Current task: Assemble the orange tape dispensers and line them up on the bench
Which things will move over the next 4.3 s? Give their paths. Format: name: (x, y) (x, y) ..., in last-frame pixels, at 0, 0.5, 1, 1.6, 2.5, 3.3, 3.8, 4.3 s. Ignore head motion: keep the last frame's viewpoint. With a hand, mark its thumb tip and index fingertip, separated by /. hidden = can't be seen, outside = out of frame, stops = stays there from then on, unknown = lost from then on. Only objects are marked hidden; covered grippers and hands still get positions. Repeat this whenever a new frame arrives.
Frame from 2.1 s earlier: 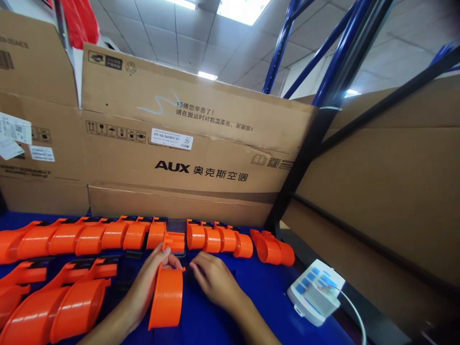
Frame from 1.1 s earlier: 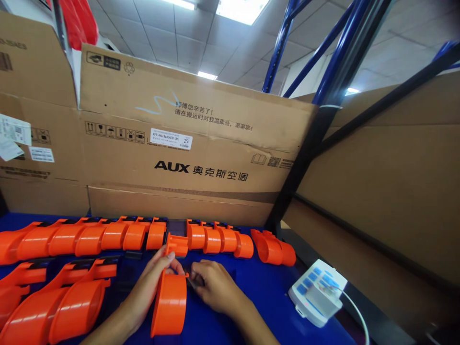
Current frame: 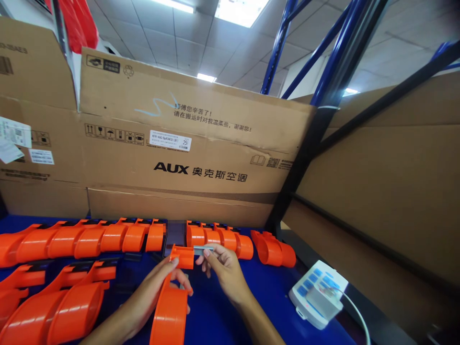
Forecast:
orange tape dispenser: (171, 303) (178, 302) (167, 299) (149, 283) (171, 300) (169, 305) (179, 309) (173, 307)
serrated metal blade: (203, 249) (197, 247) (179, 241) (161, 227) (178, 242) (179, 247) (185, 257) (180, 254)
black roller: hidden hidden hidden hidden (179, 248) (179, 252) (184, 263) (180, 259)
left hand: (179, 256)/(186, 278) (180, 257)/(188, 260) (170, 245)/(180, 266) (154, 233)/(164, 262) (178, 255)/(182, 254) (179, 262)/(182, 266) (184, 273)/(189, 266) (184, 263)/(185, 256)
right hand: (204, 248)/(199, 252) (205, 250)/(201, 246) (195, 262)/(184, 248) (165, 269)/(167, 266) (190, 254)/(183, 243) (231, 274)/(239, 275) (217, 286)/(217, 275) (200, 260)/(198, 260)

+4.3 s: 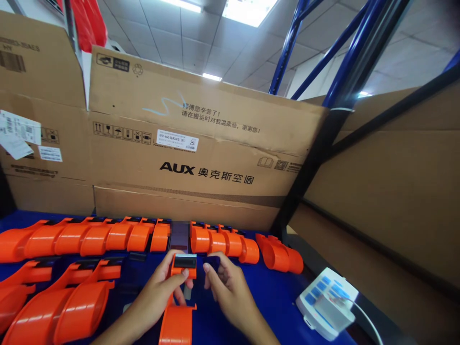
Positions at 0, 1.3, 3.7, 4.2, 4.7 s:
orange tape dispenser: (178, 310) (178, 310) hidden hidden (183, 292)
blue plastic side plate: (214, 258) (198, 264) hidden hidden (172, 250)
right hand: (205, 263)/(203, 263) (198, 275)/(199, 281) (182, 267)/(188, 277) (192, 259)/(192, 255) (191, 265)/(197, 251)

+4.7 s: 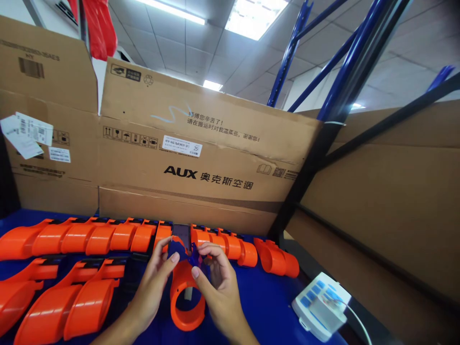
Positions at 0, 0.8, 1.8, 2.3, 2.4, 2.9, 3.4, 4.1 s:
orange tape dispenser: (187, 290) (175, 258) (188, 296) (185, 284) (186, 286) (220, 299) stops
orange tape dispenser: (270, 258) (270, 258) (270, 258) (270, 258) (270, 258) (270, 258) (270, 258) (265, 250)
black roller: hidden hidden (183, 247) (172, 238) (174, 241) (214, 271) (218, 266) (218, 266)
blue plastic side plate: (176, 250) hidden (197, 256) (183, 240) (185, 244) hidden hidden hidden
blue plastic clip piece: (195, 257) (197, 272) hidden hidden hidden hidden hidden hidden
left hand: (176, 251)/(174, 236) (180, 263)/(178, 242) (172, 259)/(179, 238) (172, 244)/(174, 240) (175, 246)/(177, 244) (191, 270)/(189, 258) (194, 272)/(193, 268) (195, 275)/(195, 273)
right hand: (195, 265)/(200, 251) (189, 287)/(197, 251) (207, 269)/(195, 265) (209, 299)/(197, 255) (206, 307)/(193, 266) (235, 324)/(222, 282) outside/(225, 279) (271, 261)/(261, 241)

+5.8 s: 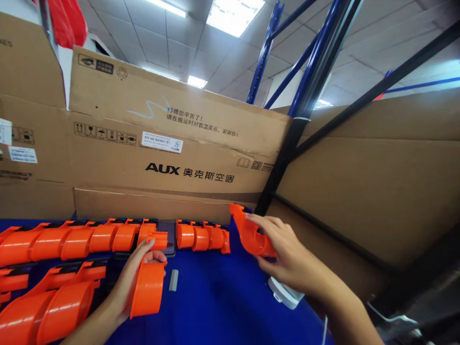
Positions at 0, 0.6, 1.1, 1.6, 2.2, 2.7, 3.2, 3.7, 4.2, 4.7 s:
orange tape dispenser: (250, 233) (245, 243) (246, 247) stops
orange tape dispenser: (148, 280) (150, 280) (148, 280) (150, 284) (156, 290) (158, 292) (156, 296) (164, 300) (123, 266) hidden
serrated metal blade: (173, 280) (173, 280) (173, 280) (180, 261) (188, 240) (189, 242) (188, 244) (173, 246) (139, 218) hidden
left hand: (154, 240)/(163, 258) (161, 241)/(159, 253) (157, 239)/(157, 251) (160, 242)/(160, 249) (166, 246)/(174, 252) (166, 245)/(175, 255) (166, 247)/(177, 264) (172, 253)/(179, 255) (131, 217)/(143, 238) unknown
right hand: (262, 251)/(248, 217) (247, 251)/(232, 234) (193, 274)/(189, 259) (176, 261)/(180, 271) (195, 238)/(192, 240) (194, 240)/(192, 243) (193, 243)/(188, 248) (184, 261)/(178, 245) (145, 278)/(144, 271) (150, 263)/(148, 258)

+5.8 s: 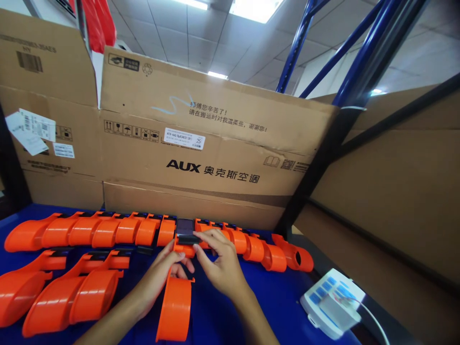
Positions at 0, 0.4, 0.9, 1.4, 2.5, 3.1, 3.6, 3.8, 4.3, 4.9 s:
orange tape dispenser: (175, 297) (175, 297) (174, 305) (175, 304) (174, 302) (177, 293) (178, 297) (179, 298) (177, 306) (174, 308)
black roller: (188, 241) (186, 244) (189, 250) (187, 249) (186, 248) (178, 239) (181, 243) (181, 244) (188, 248) hidden
blue plastic side plate: hidden hidden hidden hidden hidden (202, 240) (196, 250) (193, 253) (199, 255) (189, 254)
left hand: (186, 250)/(189, 248) (187, 254)/(190, 251) (190, 262)/(190, 258) (189, 259)/(189, 253) (188, 255)/(188, 247) (182, 244)/(182, 242) (187, 247)/(186, 244) (189, 250)/(187, 245) (193, 257)/(183, 231) (187, 247)/(195, 240)
right hand: (196, 245)/(191, 232) (196, 248)/(192, 228) (224, 284)/(234, 285) (208, 280)/(215, 270) (196, 253)/(201, 254) (199, 240)/(202, 240) (195, 250)/(200, 257) (193, 254)/(198, 260) (202, 246)/(196, 233) (199, 241)/(195, 246)

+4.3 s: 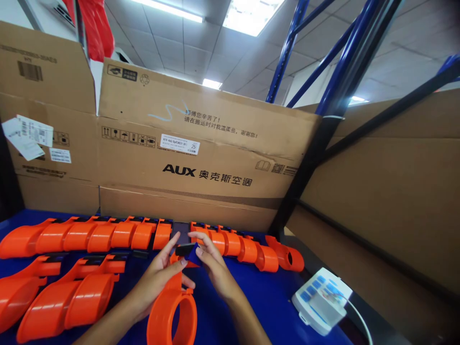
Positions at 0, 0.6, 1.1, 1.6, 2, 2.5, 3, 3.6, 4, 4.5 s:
orange tape dispenser: (172, 307) (170, 309) (163, 301) (173, 301) (172, 293) (186, 278) (187, 277) (169, 248) stops
blue plastic side plate: (194, 255) (185, 255) (168, 243) (180, 251) (172, 243) (175, 243) (177, 245) hidden hidden hidden
blue plastic clip piece: hidden hidden hidden hidden (192, 240) (191, 243) (192, 245) (189, 257) stops
left hand: (188, 259)/(179, 233) (183, 249)/(190, 242) (167, 237)/(182, 237) (176, 245)/(182, 237) (171, 239)/(179, 234) (174, 242)/(174, 231) (176, 244)/(175, 231) (173, 248)/(171, 229) (179, 248)/(173, 236) (174, 245)/(171, 231)
right hand: (197, 247)/(192, 235) (194, 242)/(191, 248) (186, 294)/(190, 296) (200, 238)/(206, 245) (201, 237)/(200, 242) (191, 248)/(195, 234) (190, 251)/(192, 236) (181, 271)/(188, 239) (180, 273)/(185, 239) (177, 276)/(185, 239)

